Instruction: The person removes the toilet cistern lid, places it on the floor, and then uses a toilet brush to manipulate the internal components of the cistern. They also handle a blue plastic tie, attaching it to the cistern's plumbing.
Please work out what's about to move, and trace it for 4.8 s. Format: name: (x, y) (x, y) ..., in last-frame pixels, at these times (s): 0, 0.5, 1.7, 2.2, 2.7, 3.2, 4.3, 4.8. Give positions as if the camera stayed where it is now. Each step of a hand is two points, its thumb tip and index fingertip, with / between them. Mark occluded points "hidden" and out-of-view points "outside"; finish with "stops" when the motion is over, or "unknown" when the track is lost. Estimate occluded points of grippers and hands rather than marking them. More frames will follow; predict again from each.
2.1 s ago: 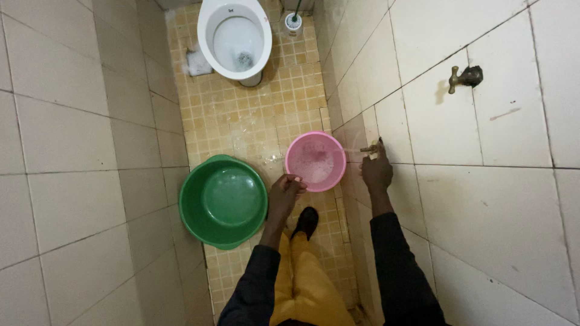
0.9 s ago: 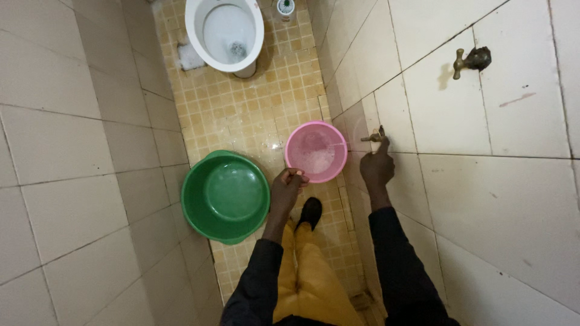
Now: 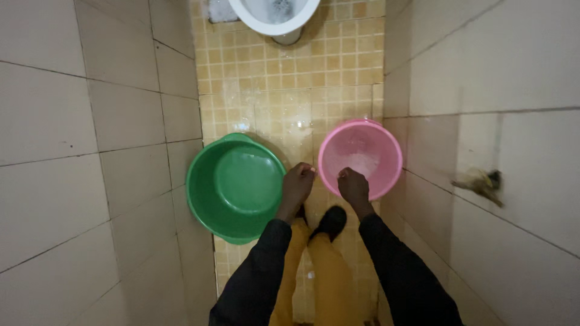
pink plastic bucket: (361, 159) (371, 164) (342, 140) (320, 69) (332, 51) (336, 30) outside outside
left hand: (313, 169)/(311, 170) (291, 161)/(292, 164) (275, 140)/(280, 136) (238, 75)/(246, 76) (215, 20)/(223, 22) outside outside outside
right hand: (341, 174)/(342, 174) (324, 160)/(335, 156) (346, 160)/(343, 157) (326, 66)/(324, 63) outside outside outside outside

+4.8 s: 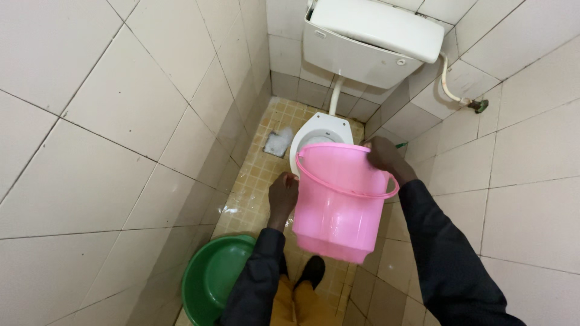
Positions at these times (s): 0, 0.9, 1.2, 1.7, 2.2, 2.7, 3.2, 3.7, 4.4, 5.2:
pink plastic bucket: (341, 199) (327, 190) (323, 193) (338, 238) (341, 278) (320, 270) (290, 234) (258, 213) (238, 192) (238, 192)
left hand: (296, 178)/(294, 179) (292, 167)/(292, 163) (307, 187)/(306, 186) (328, 251)/(321, 256) outside outside (277, 286)/(273, 286) (244, 245)/(243, 242) (253, 249)/(253, 245) (301, 215)/(301, 208)
right hand: (373, 153)/(364, 149) (365, 154)/(360, 149) (340, 198)/(338, 191) (346, 277)/(342, 269) outside outside (309, 280)/(309, 275) (274, 235)/(276, 232) (283, 245)/(281, 244) (370, 232)/(358, 226)

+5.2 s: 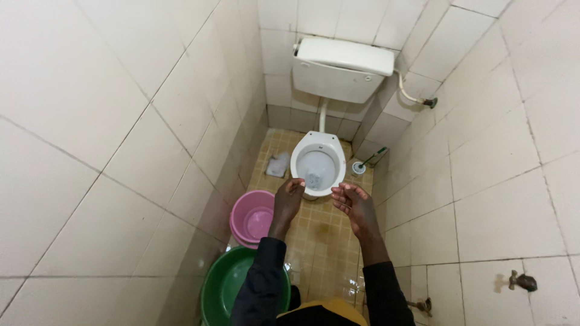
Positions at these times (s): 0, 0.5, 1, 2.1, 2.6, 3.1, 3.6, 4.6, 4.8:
white cistern lid: (345, 55) (345, 55) (345, 55) (345, 55) (345, 55) (336, 58) (332, 69) (337, 55) (336, 49)
left hand: (304, 183)/(303, 182) (327, 145)/(326, 147) (346, 97)/(345, 101) (341, 34)/(339, 39) (352, 24)/(350, 31) (375, 47)/(371, 52) (380, 40)/(371, 45) (377, 32)/(375, 34) (377, 29)/(371, 30)
right hand: (347, 186)/(341, 186) (380, 145)/(373, 145) (387, 93)/(386, 92) (381, 25)/(381, 29) (390, 18)/(387, 24) (389, 16)/(389, 18) (380, 19)/(383, 18) (389, 3)/(394, 5) (392, 3)/(398, 5)

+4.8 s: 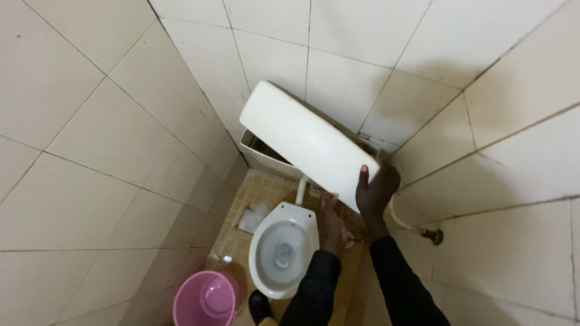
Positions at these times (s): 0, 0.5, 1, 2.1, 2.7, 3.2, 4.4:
white cistern lid: (308, 144) (302, 174) (308, 239) outside outside outside outside
left hand: (334, 197)/(331, 186) (299, 258)/(304, 251) outside outside outside outside outside
right hand: (363, 166)/(379, 161) (331, 252)/(357, 249) outside outside outside outside outside

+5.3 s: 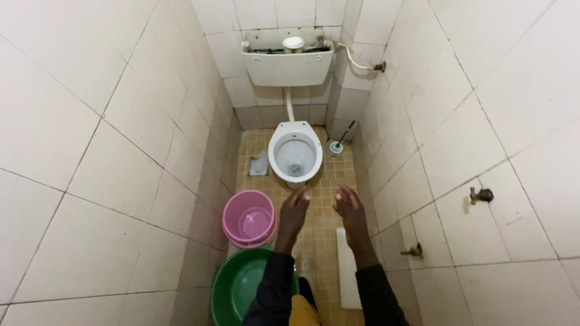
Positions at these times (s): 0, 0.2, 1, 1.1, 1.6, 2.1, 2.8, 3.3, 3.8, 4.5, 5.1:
green-handled toilet brush: (344, 135) (344, 135) (344, 135) (344, 135) (344, 135) (344, 135) (344, 135) (344, 135) (341, 153) (326, 104) (272, 54)
left hand: (308, 198)/(305, 189) (297, 170)/(293, 161) (286, 109)/(283, 106) (287, 102)/(284, 99) (285, 82)/(281, 83) (282, 62)/(280, 63) (299, 75)/(300, 78) (303, 106)/(303, 110) (303, 115)/(303, 119) (298, 75)/(301, 78) (273, 39)/(277, 40)
right hand: (339, 197)/(342, 186) (333, 166)/(336, 159) (333, 95)/(330, 99) (334, 86)/(331, 89) (328, 63)/(325, 71) (323, 37)/(321, 44) (350, 90)/(347, 95) (342, 131)/(348, 128) (343, 139)/(344, 142) (339, 87)/(337, 91) (299, 19)/(293, 26)

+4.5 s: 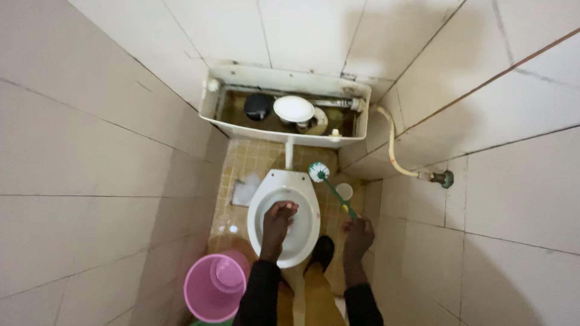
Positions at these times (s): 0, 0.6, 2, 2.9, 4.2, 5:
green-handled toilet brush: (336, 194) (205, 184) (228, 27) (213, 6) (202, 10) (173, 2)
left hand: (288, 205)/(293, 206) (237, 170)/(247, 169) (215, 79)/(228, 79) (194, 90)/(203, 85) (182, 95)/(195, 92) (209, 83)/(222, 82)
right hand: (360, 216)/(355, 216) (293, 186)/(281, 181) (273, 81)/(284, 80) (257, 47)/(263, 41) (226, 22)/(233, 16) (243, 72)/(253, 73)

